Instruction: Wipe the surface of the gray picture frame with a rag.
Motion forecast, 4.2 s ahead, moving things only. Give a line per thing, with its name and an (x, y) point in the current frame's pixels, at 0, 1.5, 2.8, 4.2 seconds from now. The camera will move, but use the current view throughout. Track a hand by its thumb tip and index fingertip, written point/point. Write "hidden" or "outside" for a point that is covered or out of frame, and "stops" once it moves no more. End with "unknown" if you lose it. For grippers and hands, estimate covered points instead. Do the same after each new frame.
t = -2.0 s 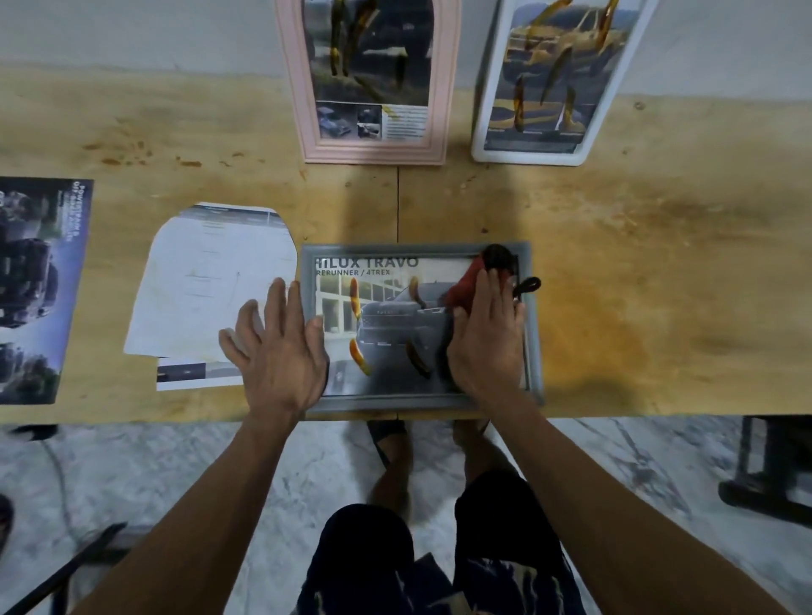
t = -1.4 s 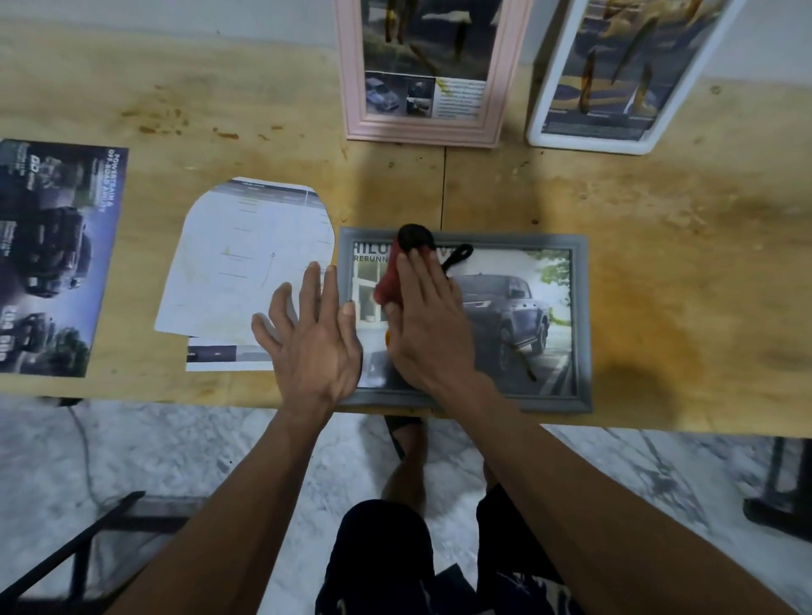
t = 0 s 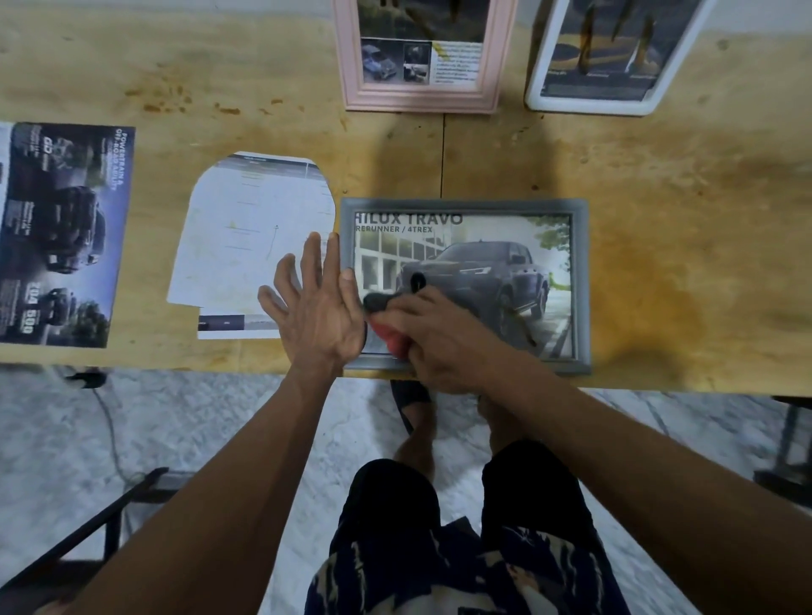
red rag with black trim: (396, 322) (478, 278) (526, 319) (542, 262)
right hand: (410, 344)/(372, 314) (495, 307)/(471, 280) (559, 314)/(537, 295) (534, 291)/(551, 266)

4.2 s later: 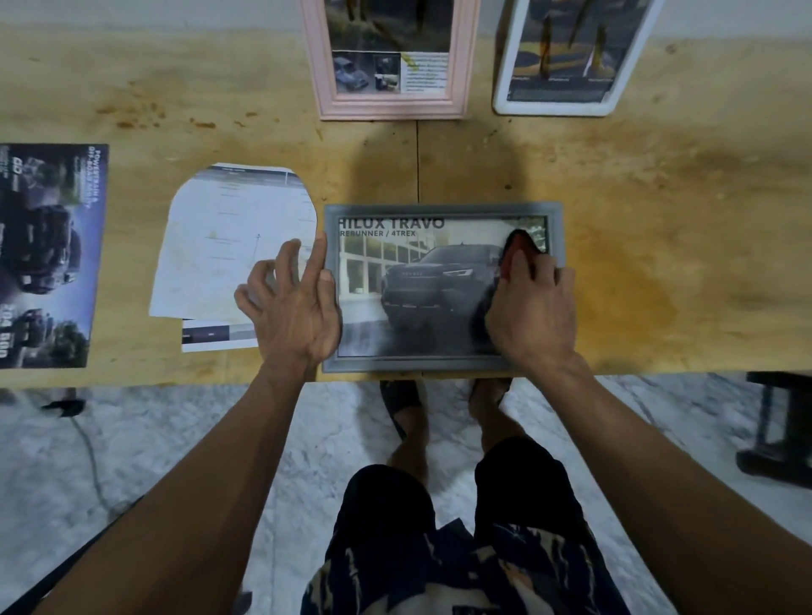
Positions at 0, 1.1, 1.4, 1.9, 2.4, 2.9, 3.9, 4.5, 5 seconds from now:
gray picture frame: (444, 287) (444, 287) (444, 287) (444, 287) (444, 290) (446, 283) (320, 313) (109, 84) outside
red rag with black trim: (518, 260) (599, 316) (582, 288) (631, 270) (642, 273) stops
left hand: (321, 275)/(316, 241) (327, 274)/(317, 242) (330, 277)/(321, 243) (341, 311)/(321, 288) (340, 317)/(327, 302) (344, 305)/(327, 304) (89, 356)/(130, 346) outside outside
right hand: (511, 287)/(526, 263) (560, 358)/(561, 357) (618, 288)/(605, 284) (616, 325)/(621, 269) (562, 312)/(568, 292) (574, 289)/(563, 296) (519, 333)/(515, 298) (270, 91)/(278, 42) (240, 5)/outside

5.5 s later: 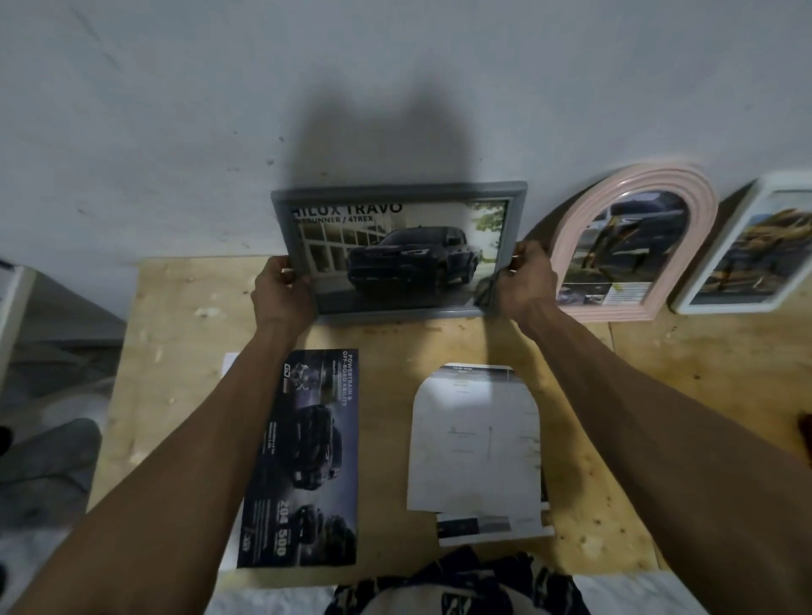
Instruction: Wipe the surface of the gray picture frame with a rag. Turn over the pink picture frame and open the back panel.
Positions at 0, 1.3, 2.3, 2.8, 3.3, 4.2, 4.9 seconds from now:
pink arched picture frame: (627, 245) (609, 246) (641, 384) (719, 463) (675, 473) (633, 465) (634, 461)
brown arched back panel: hidden hidden hidden hidden (723, 500) (673, 487) (650, 474)
arched promotional page with dark car photos: (624, 249) (606, 249) (633, 377) (698, 461) hidden hidden hidden
left hand: (301, 278)/(299, 264) (565, 265)/(547, 250) (604, 436)/(596, 415) (634, 505)/(621, 490) (622, 513)/(628, 513) (621, 516)/(593, 502) (630, 482)/(568, 487)
right hand: (507, 277)/(509, 254) (687, 272)/(705, 232) (796, 428)/(757, 415) outside outside/(806, 532) (745, 539)/(741, 505) (735, 544)/(731, 511)

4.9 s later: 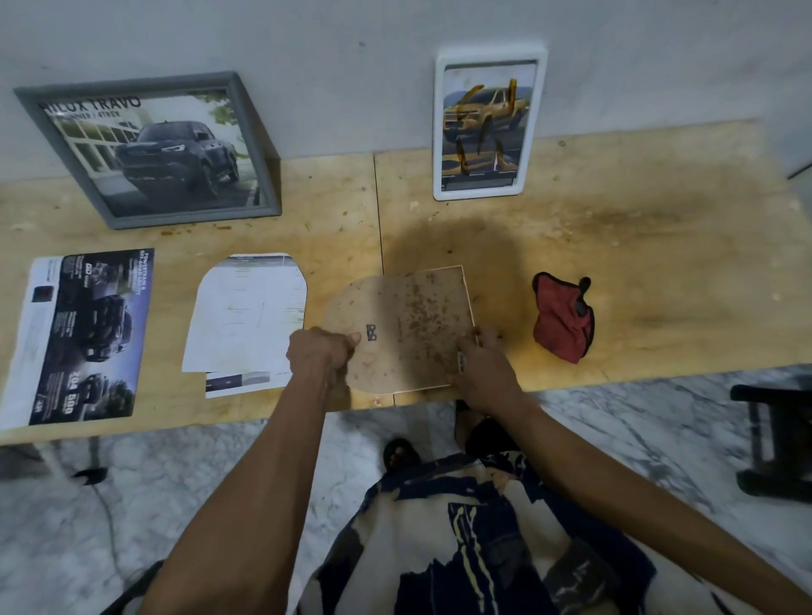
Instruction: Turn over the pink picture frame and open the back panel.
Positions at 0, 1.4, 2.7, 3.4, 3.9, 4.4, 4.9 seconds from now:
brown arched back panel: (400, 331) (362, 334) (356, 273) (358, 222) (359, 218) stops
arched promotional page with dark car photos: hidden (410, 361) (410, 361) (410, 361) (410, 361) (407, 334) (409, 330)
left hand: (368, 331)/(335, 350) (311, 340)/(290, 334) (309, 295)/(275, 273) (318, 232)/(285, 222) (324, 228)/(297, 226) (359, 325)/(342, 331) (364, 347)/(342, 329)
right hand: (453, 375)/(457, 351) (463, 379)/(454, 337) (420, 275)/(422, 252) (405, 223)/(417, 204) (410, 230)/(420, 206) (433, 319)/(438, 293) (418, 370)/(434, 323)

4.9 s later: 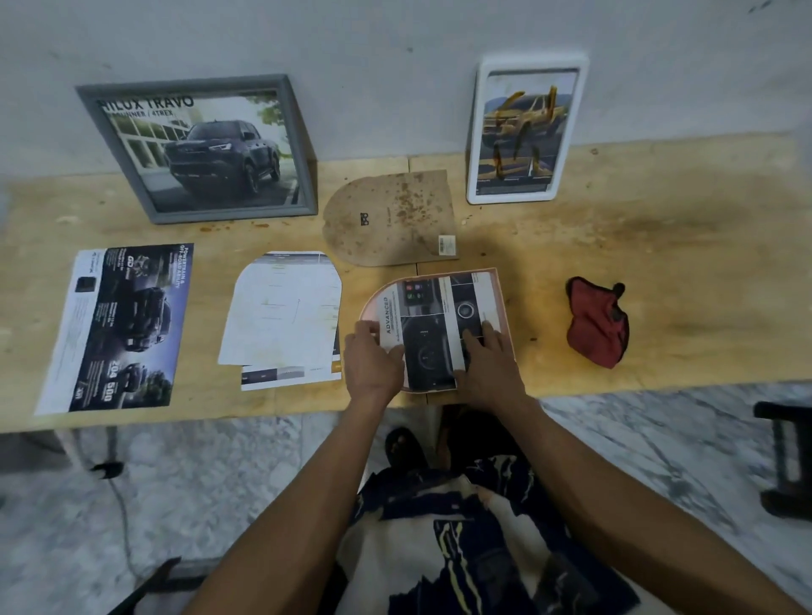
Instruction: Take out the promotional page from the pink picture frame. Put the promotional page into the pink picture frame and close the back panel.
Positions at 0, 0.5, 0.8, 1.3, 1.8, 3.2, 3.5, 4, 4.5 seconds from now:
arched promotional page with dark car photos: (438, 332) (425, 316) (363, 333) (214, 299) (127, 326) (111, 332) stops
white arched page: (282, 311) (282, 311) (282, 311) (282, 311) (282, 311) (266, 310) (277, 309) (257, 304) (293, 346)
left hand: (401, 345)/(378, 328) (380, 325)/(385, 308) (298, 315)/(287, 305) (153, 333)/(129, 319) (60, 343)/(37, 322) (210, 334)/(206, 322) (232, 326)/(220, 323) (225, 335)/(219, 333) (281, 388)/(280, 371)
right hand: (452, 371)/(468, 325) (474, 296)/(480, 254) (414, 274)/(402, 272) (252, 273)/(245, 267) (151, 319)/(130, 312) (286, 336)/(315, 311) (304, 330)/(322, 314) (304, 319)/(344, 308) (339, 369)/(352, 336)

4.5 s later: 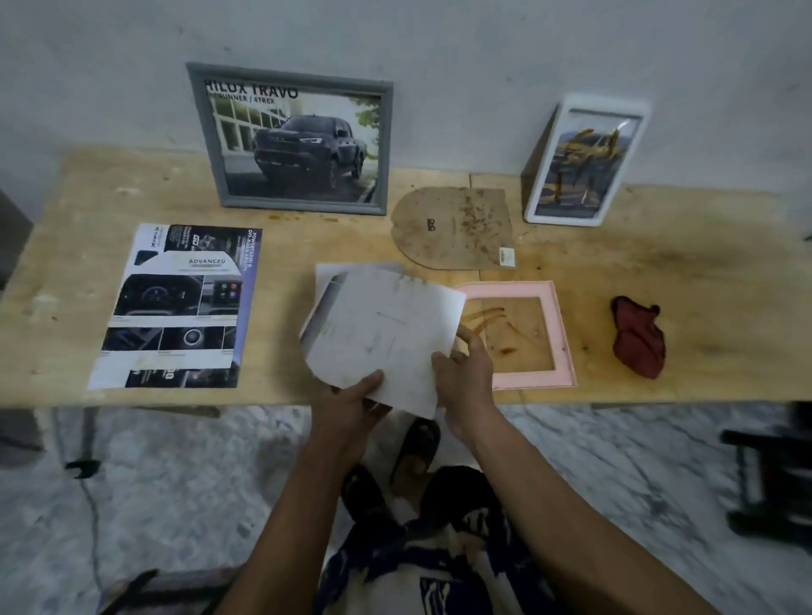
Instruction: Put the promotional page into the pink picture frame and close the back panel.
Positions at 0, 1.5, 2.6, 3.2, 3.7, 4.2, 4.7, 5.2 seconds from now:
brown arched back panel: (453, 228) (453, 228) (457, 230) (451, 235) (464, 252) (516, 312) (540, 333) (510, 339)
white arched page: (384, 337) (490, 341) (492, 365) stops
left hand: (382, 375)/(372, 360) (477, 352)/(455, 332) (445, 250)/(411, 249) (417, 227)/(393, 231) (445, 255)/(413, 250) (495, 320)/(465, 314) (463, 344)/(450, 328) (471, 347)/(451, 326)
right hand: (440, 360)/(450, 330) (555, 338)/(557, 305) (517, 261)/(525, 246) (500, 233)/(512, 230) (536, 239)/(541, 248) (577, 307)/(591, 285) (596, 325)/(614, 305) (566, 338)/(590, 317)

